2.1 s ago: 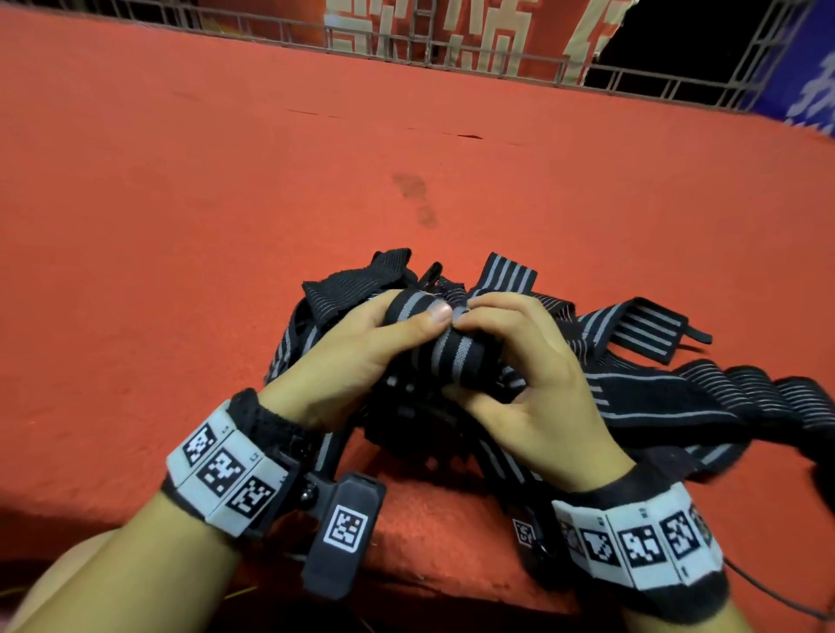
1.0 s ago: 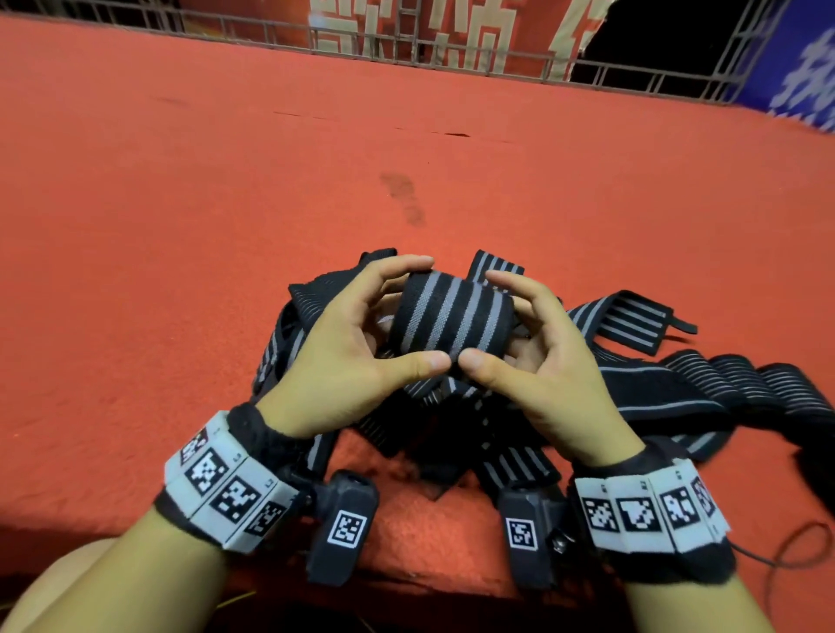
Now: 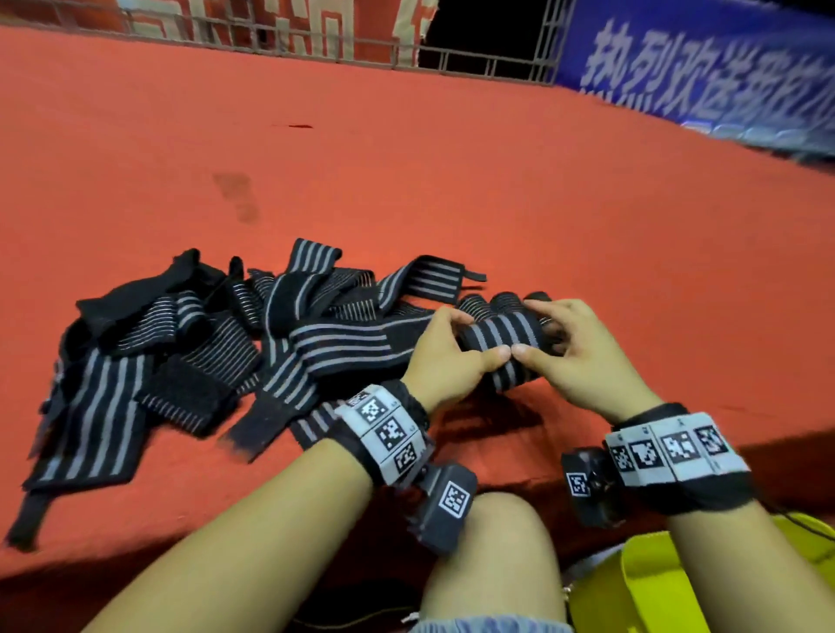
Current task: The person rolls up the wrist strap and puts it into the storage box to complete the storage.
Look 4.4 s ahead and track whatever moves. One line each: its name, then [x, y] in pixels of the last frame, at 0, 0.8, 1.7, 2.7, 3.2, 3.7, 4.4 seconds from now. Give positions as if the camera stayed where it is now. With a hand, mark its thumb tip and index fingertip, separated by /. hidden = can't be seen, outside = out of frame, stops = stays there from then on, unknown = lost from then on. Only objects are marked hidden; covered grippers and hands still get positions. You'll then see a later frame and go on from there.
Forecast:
rolled black strap with grey stripes: [502, 338] [533, 385] hidden [519, 389] stops
black wrist strap with grey stripes: [359, 347] [350, 343] [318, 323] [248, 313] [205, 315] [149, 152] outside
left hand: [520, 349]/[479, 323] [439, 357]/[431, 320] [311, 305]/[301, 278] [222, 313]/[225, 317] [238, 298]/[230, 275] [236, 357]/[241, 346] outside
right hand: [514, 350]/[520, 306] [529, 368]/[527, 347] [387, 263]/[391, 267] [336, 357]/[335, 316] [266, 214]/[251, 208] outside [186, 67]/[158, 13]

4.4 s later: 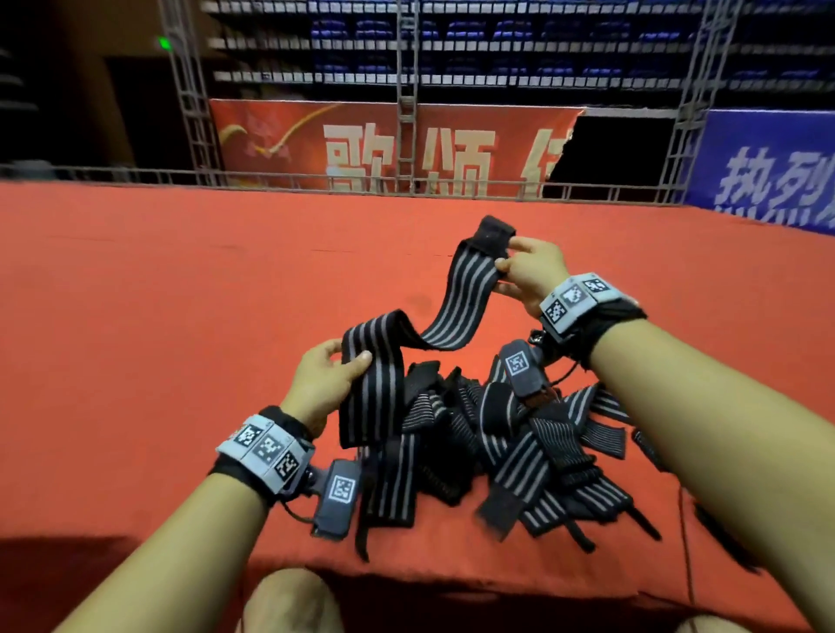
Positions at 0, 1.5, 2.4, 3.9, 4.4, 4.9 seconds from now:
black wrist strap with grey stripes: [404, 333] [306, 421] stops
black wrist strap with grey stripes: [522, 467] [504, 459] [517, 439] [537, 310] [524, 338] [536, 335]
left hand: [369, 355]/[367, 348] [439, 489]/[406, 461] [483, 443]/[473, 445] [403, 400]/[411, 385] [487, 387]/[492, 338] [510, 380]/[513, 371]
right hand: [503, 271]/[492, 245] [501, 504]/[491, 469] [529, 445]/[508, 408] [573, 245]/[575, 236] [547, 234]/[545, 220] [562, 256]/[563, 240]

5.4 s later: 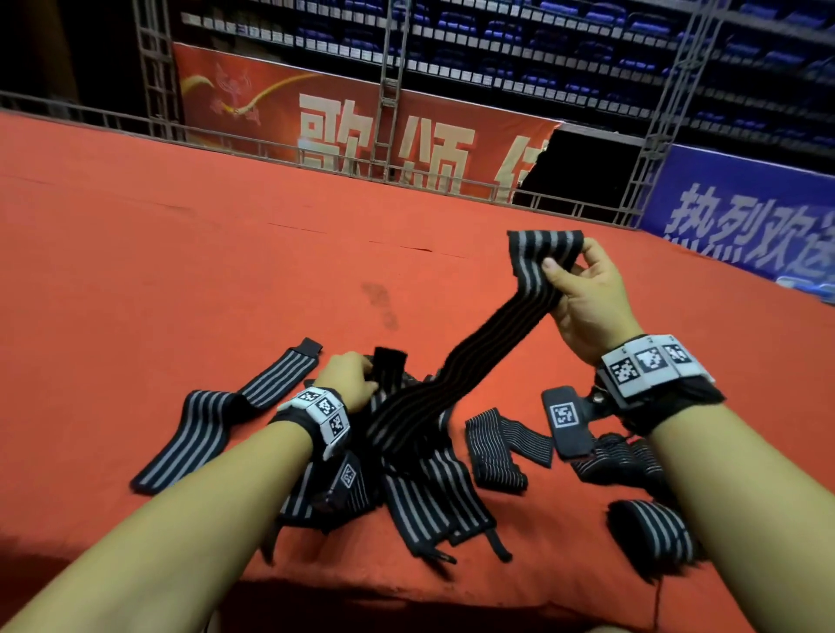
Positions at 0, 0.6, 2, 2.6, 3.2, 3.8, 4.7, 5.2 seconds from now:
black wrist strap with grey stripes: [222, 411] [222, 411] [222, 411] [277, 384] [320, 283] [491, 298] [440, 405] [438, 417]
black wrist strap with grey stripes: [480, 350] [466, 318] [186, 339] [170, 357] [193, 334] [439, 322] [426, 405] [421, 414]
left hand: [373, 386]/[367, 386] [438, 404]/[448, 360] [174, 310]/[185, 319] [158, 348]/[156, 321] [178, 316]/[171, 264] [425, 324]/[433, 259] [420, 377]/[427, 359] [397, 393]/[414, 364]
right hand: [539, 265]/[549, 246] [514, 219]/[536, 165] [200, 341]/[214, 288] [273, 364]/[311, 362] [328, 299]/[335, 234] [498, 334]/[498, 244] [444, 376]/[451, 360] [470, 388]/[466, 384]

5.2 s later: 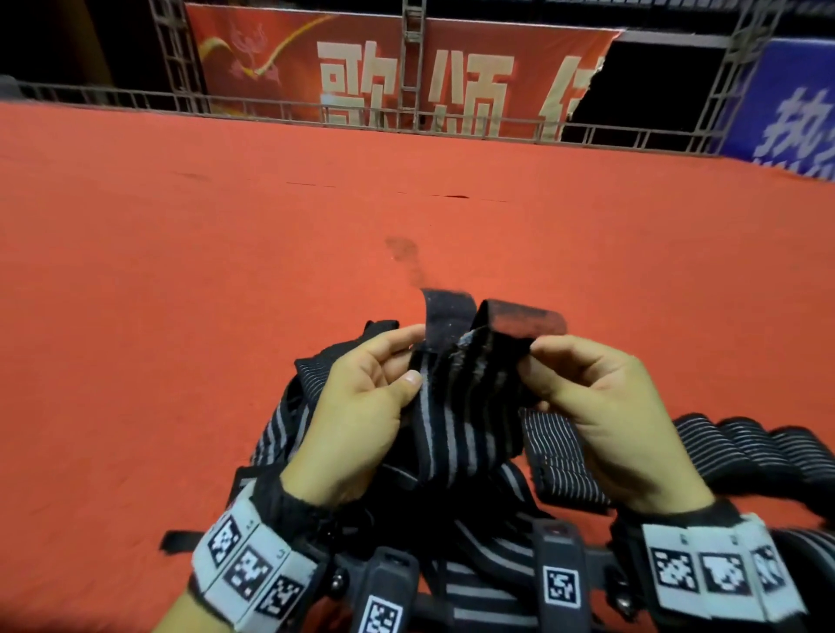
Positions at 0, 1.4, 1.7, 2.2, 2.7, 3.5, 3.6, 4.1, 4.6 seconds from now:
black wrist strap with grey stripes: [476, 411] [472, 444] [476, 452] [465, 470] [462, 482] [482, 259] [483, 212] [535, 38] outside
black wrist strap with grey stripes: [446, 411] [462, 445] [466, 453] [456, 472] [453, 485] [466, 270] [467, 225] [503, 80] outside
left hand: [411, 377]/[435, 333] [444, 390]/[461, 345] [458, 405]/[478, 376] [461, 391]/[464, 395] [445, 381]/[452, 382] [476, 308]/[489, 284] [468, 243]/[495, 211] [480, 170]/[524, 106] [467, 342]/[486, 311]
right hand: [526, 370]/[519, 362] [505, 367]/[506, 351] [504, 358]/[521, 351] [479, 369]/[500, 330] [456, 388]/[474, 343] [525, 137]/[508, 136] [531, 91]/[509, 61] outside unknown

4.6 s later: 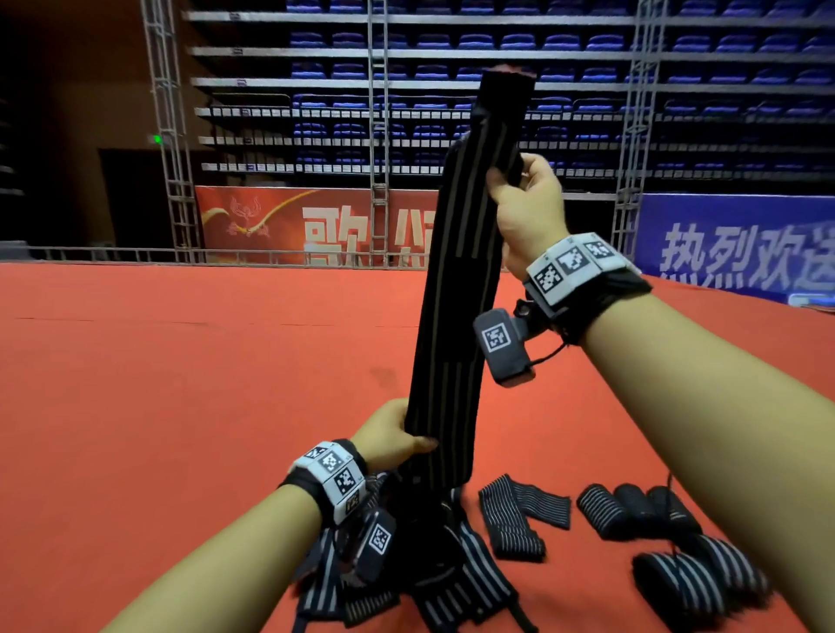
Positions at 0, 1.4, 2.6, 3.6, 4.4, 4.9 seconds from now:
black wrist strap with grey stripes: [457, 307] [436, 423] [441, 506] [427, 500] [421, 492] [430, 475]
black wrist strap with grey stripes: [449, 313] [431, 426] [436, 508] [423, 503] [418, 494] [427, 475]
left hand: [432, 443]/[439, 425] [432, 408]/[429, 392] [437, 481]/[445, 480] [428, 463]/[420, 453] [415, 459]/[420, 456] [432, 489]/[412, 442]
right hand: [485, 171]/[492, 167] [442, 380]/[444, 367] [449, 470]/[449, 459] [438, 479]/[431, 465] [431, 482]/[424, 464] [436, 475]/[435, 454]

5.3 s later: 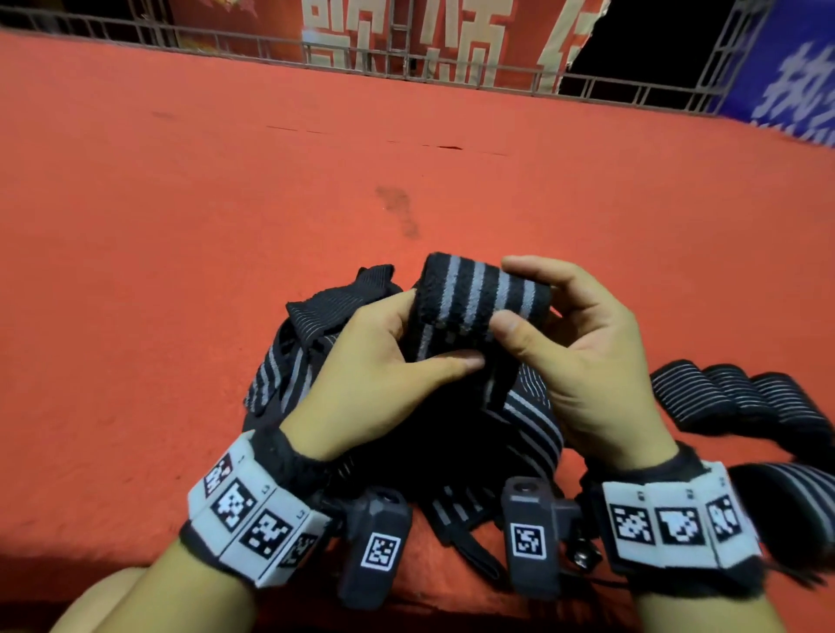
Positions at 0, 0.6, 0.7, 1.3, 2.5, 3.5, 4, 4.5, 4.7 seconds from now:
black wrist strap with grey stripes: [478, 307] [464, 337] [462, 337] [499, 305] [475, 323] [516, 303] [489, 316] [458, 334] [466, 329]
black wrist strap with grey stripes: [471, 309] [459, 339] [457, 340] [492, 309] [470, 327] [510, 309] [484, 321] [454, 338] [461, 333]
left hand: [471, 356]/[473, 309] [452, 291]/[457, 313] [455, 301]/[458, 303] [457, 356]/[467, 310] [442, 354]/[449, 300] [479, 382]/[466, 292] [456, 362]/[474, 325] [458, 339]/[454, 306] [473, 348]/[451, 279]
right hand: [497, 320]/[510, 270] [474, 367]/[463, 339] [463, 370]/[461, 336] [541, 294]/[539, 258] [488, 338]/[497, 286] [564, 279]/[562, 238] [519, 333]/[547, 286] [501, 350]/[494, 323] [480, 338]/[489, 293]

